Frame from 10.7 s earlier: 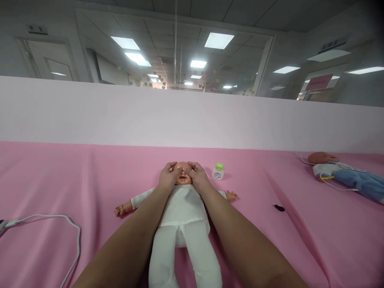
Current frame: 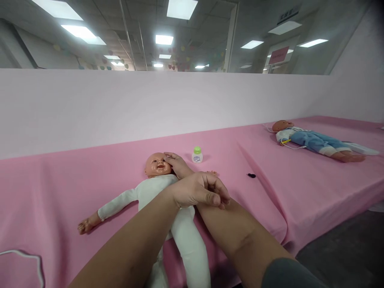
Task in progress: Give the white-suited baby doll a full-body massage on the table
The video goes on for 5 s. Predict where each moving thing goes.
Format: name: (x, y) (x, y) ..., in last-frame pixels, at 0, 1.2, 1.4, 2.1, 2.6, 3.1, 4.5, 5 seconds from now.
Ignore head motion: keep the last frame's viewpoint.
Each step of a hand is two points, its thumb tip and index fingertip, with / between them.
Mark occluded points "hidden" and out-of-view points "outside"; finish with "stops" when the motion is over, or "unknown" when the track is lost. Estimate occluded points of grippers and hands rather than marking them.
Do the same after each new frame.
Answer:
left hand: (225, 203)/(228, 199) (227, 211)/(234, 192) (229, 212)/(238, 195) (234, 215)/(242, 199) (246, 254)/(255, 243) (164, 164)/(166, 169) (149, 165)/(150, 163) (151, 164)/(150, 164)

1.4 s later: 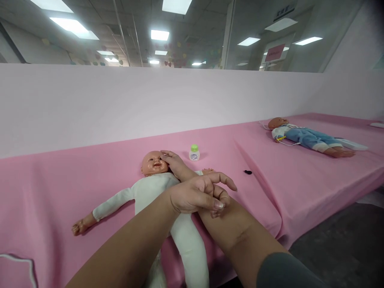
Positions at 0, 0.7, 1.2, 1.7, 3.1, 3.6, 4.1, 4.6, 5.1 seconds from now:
left hand: (225, 209)/(234, 192) (230, 212)/(238, 196) (242, 250)/(251, 239) (160, 163)/(162, 168) (145, 163)/(146, 162) stops
right hand: (161, 156)/(160, 151) (161, 156)/(160, 151) (161, 155)/(161, 152) (160, 157)/(160, 153) (158, 160)/(158, 156) (157, 159)/(158, 157) (154, 163)/(158, 158) (159, 161)/(159, 157) (157, 158)/(158, 159)

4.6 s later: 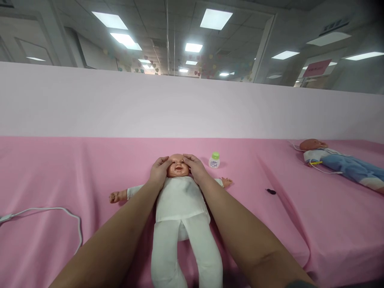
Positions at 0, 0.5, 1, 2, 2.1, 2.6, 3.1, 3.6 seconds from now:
left hand: (172, 160)/(170, 159) (172, 159)/(171, 158) (175, 159)/(171, 158) (174, 159)/(170, 158) (173, 159)/(170, 158) (173, 160)/(170, 159) (171, 159)/(170, 159) (180, 166)/(171, 157)
right hand: (183, 159)/(183, 156) (182, 157)/(182, 157) (180, 160)/(182, 156) (181, 158)/(182, 156) (182, 157)/(183, 157) (179, 160)/(182, 156) (182, 157)/(182, 156) (178, 166)/(182, 152)

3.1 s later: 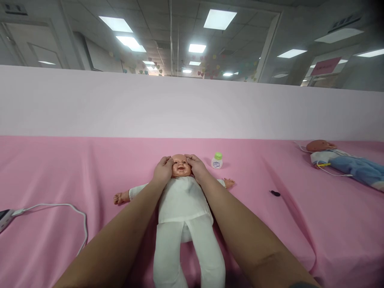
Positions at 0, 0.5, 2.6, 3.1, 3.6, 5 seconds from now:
left hand: (173, 159)/(173, 159) (182, 166)/(173, 157) (175, 161)/(172, 156) (179, 167)/(170, 156) (174, 161)/(172, 156) (180, 167)/(172, 156)
right hand: (185, 157)/(185, 156) (180, 166)/(185, 152) (187, 159)/(186, 153) (182, 166)/(187, 153) (187, 158)/(186, 153) (183, 168)/(186, 153)

